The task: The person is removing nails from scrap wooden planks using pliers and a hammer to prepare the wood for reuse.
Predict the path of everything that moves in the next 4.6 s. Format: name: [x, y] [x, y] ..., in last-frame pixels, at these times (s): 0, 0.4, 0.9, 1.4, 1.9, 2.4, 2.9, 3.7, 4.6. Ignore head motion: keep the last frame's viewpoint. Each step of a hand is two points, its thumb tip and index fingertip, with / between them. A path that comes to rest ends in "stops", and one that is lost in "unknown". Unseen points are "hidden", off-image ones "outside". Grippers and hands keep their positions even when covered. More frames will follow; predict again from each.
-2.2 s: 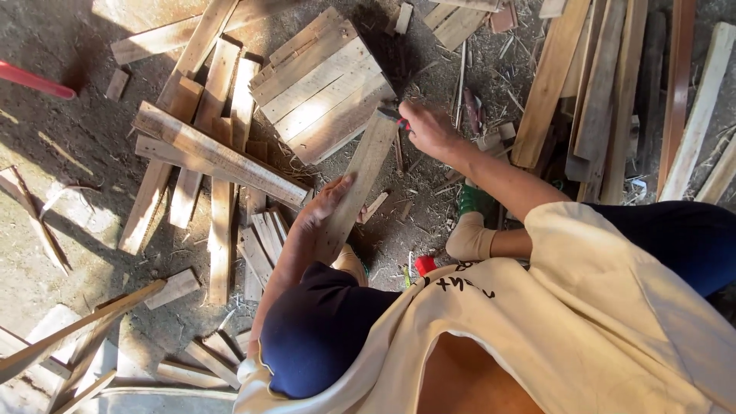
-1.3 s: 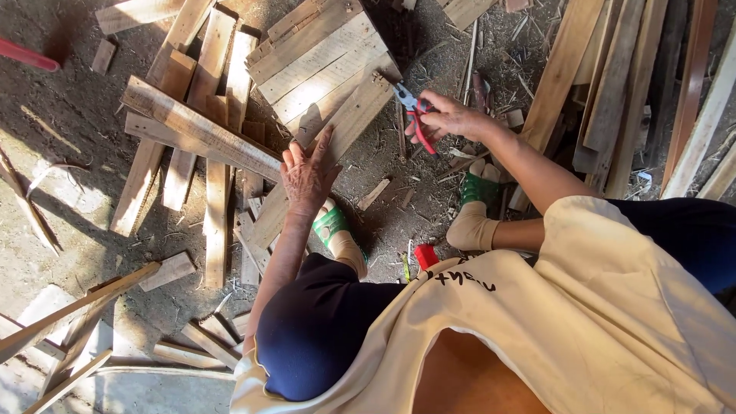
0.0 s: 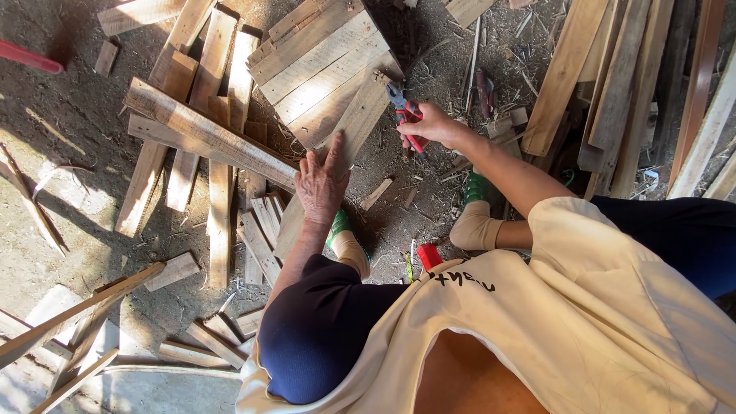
pale wooden plank with nails: [332, 163] [339, 162] [343, 160] [345, 158] [346, 158] [346, 158] [349, 159] [330, 135] [325, 129]
red-handled pliers: [405, 113] [410, 116] [402, 117] [404, 121] [403, 124] [405, 120] [409, 110] [402, 105] [387, 84]
left hand: [350, 173]/[340, 133] [353, 175]/[345, 135] [358, 175]/[346, 134] [360, 175]/[347, 133] [360, 175]/[347, 134] [360, 175]/[349, 134] [352, 177]/[350, 133] [347, 151]/[327, 111] [344, 140]/[324, 102]
right hand: [399, 127]/[402, 118] [403, 128]/[405, 125] [402, 121]/[401, 119] [403, 120]/[396, 125] [404, 115]/[398, 125] [393, 124]/[399, 122] [404, 123]/[409, 120] [399, 101]/[398, 103] [387, 81]/[383, 84]

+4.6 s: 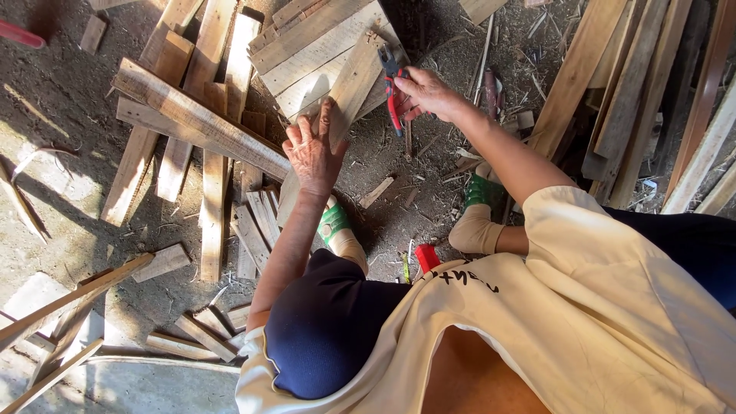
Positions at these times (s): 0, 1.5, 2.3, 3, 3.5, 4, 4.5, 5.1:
pale wooden plank with nails: [327, 127] [324, 136] [337, 140] [338, 131] [334, 134] [332, 146] [337, 150] [340, 155]
red-handled pliers: [394, 83] [398, 76] [400, 72] [401, 71] [415, 95] [432, 103] [426, 85] [438, 76]
left hand: [345, 139]/[328, 99] [365, 114]/[335, 73] [360, 120]/[355, 74] [364, 110]/[345, 57] [360, 124]/[342, 69] [356, 132]/[339, 78] [366, 135]/[360, 81] [375, 146]/[367, 89]
right hand: [394, 81]/[389, 83] [397, 98]/[415, 69] [407, 92]/[419, 67] [401, 87]/[410, 72] [408, 96]/[409, 91] [426, 109]/[411, 109] [440, 94]/[437, 65] [455, 74]/[441, 40]

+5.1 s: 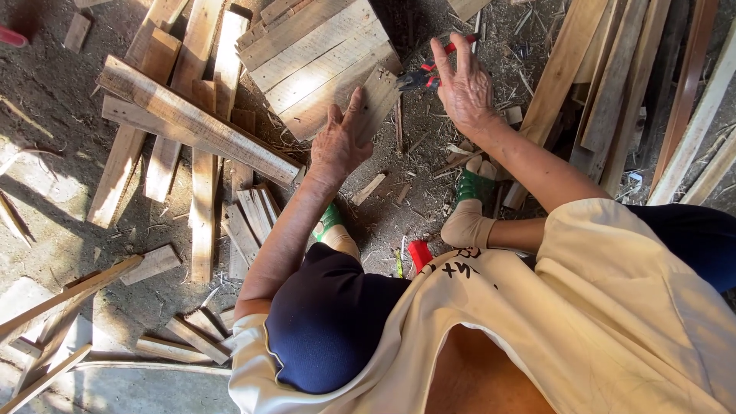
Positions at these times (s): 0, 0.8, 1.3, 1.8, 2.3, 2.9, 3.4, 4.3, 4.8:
pale wooden plank with nails: [332, 154] [331, 161] [327, 162] [322, 171] [320, 172] [305, 177] [309, 174] [329, 147] [330, 149]
red-handled pliers: [430, 74] [429, 88] [435, 97] [437, 95] [437, 97] [434, 110] [424, 103] [431, 85] [423, 91]
left hand: [368, 146]/[360, 86] [370, 152]/[370, 99] [370, 158]/[370, 100] [368, 161]/[370, 103] [371, 162]/[374, 108] [363, 163]/[369, 110] [358, 166]/[357, 108] [362, 147]/[337, 83] [361, 142]/[345, 83]
right hand: [448, 71]/[433, 37] [448, 69]/[441, 60] [459, 72]/[448, 75] [460, 63]/[443, 56] [461, 64]/[440, 62] [436, 85]/[439, 81] [443, 75]/[440, 80] [435, 89]/[433, 74] [433, 95]/[434, 84]

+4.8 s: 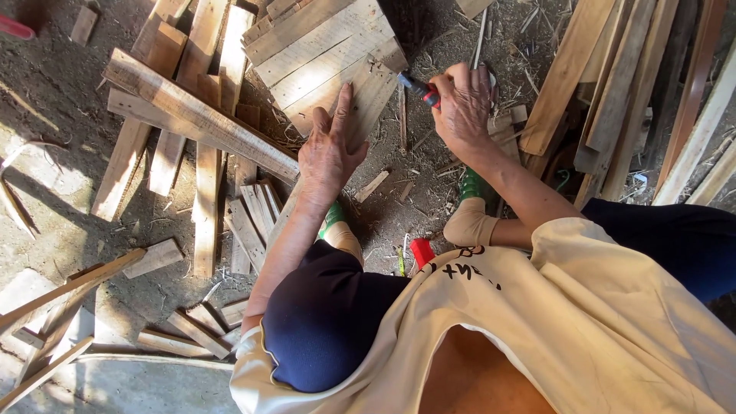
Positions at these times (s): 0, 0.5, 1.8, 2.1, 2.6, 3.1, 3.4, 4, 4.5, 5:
pale wooden plank with nails: [330, 151] [324, 156] [302, 143] [299, 130] [289, 111] [290, 114] stops
red-handled pliers: [425, 92] [423, 88] [406, 67] [403, 60] [401, 64] [400, 118] [393, 117] [418, 82] [413, 85] [412, 83]
left hand: [362, 143]/[346, 84] [364, 144]/[352, 87] [351, 129]/[352, 75] [346, 118]/[353, 63] [353, 104]/[345, 60] [396, 114]/[392, 124] [384, 109]/[380, 122] [362, 101]/[347, 58] [362, 103]/[354, 66] [363, 106]/[354, 66]
right hand: [435, 96]/[436, 85] [442, 75]/[436, 61] [445, 60]/[401, 37] [425, 53]/[396, 25] [413, 52]/[410, 37] [409, 123]/[410, 108] [396, 140]/[405, 113] [432, 96]/[438, 91] [425, 92]/[432, 87] [441, 89]/[441, 82]

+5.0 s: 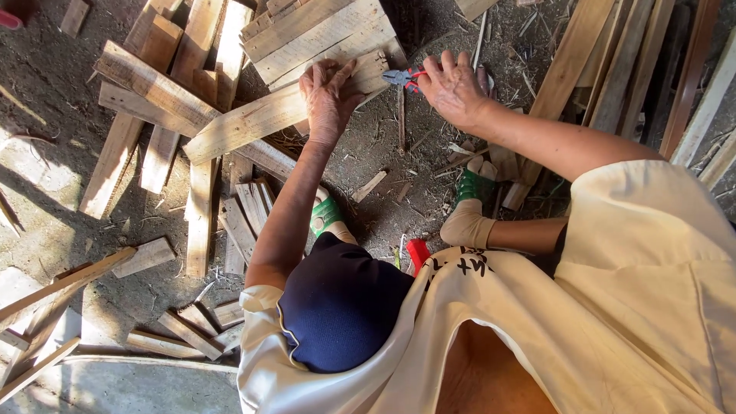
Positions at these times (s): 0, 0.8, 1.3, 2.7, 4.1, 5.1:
pale wooden plank with nails: [289, 108] [303, 135] [306, 125] [315, 145] [468, 138] [574, 98]
red-handled pliers: [412, 78] [396, 75] [397, 68] [404, 104] [417, 94] [507, 168]
left hand: [362, 100]/[356, 59] [357, 98]/[332, 69] [361, 91]/[314, 49] [368, 114]/[349, 56] [514, 166]/[514, 122] [669, 85]/outside
right hand: [441, 84]/[441, 77] [400, 88]/[411, 81] [396, 85]/[400, 88] [420, 128]/[413, 123] [498, 164]/[528, 153] [552, 204]/[547, 199]

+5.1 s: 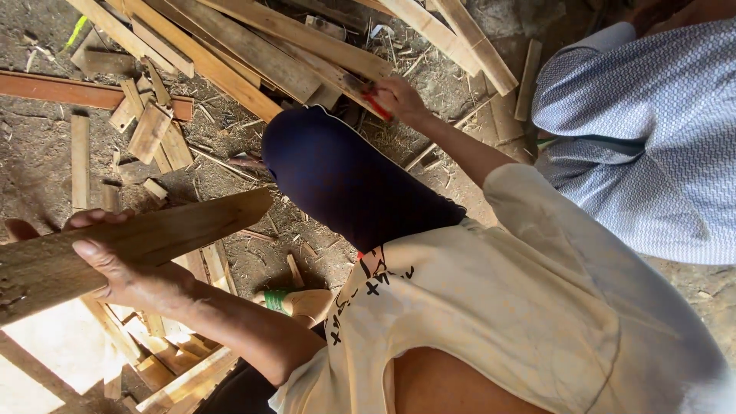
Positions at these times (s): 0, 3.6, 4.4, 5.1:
pale wooden plank with nails: [132, 250] hidden [149, 211] [278, 158]
red-handled pliers: [368, 95] outside stops
right hand: [382, 84]/[380, 84] outside outside outside

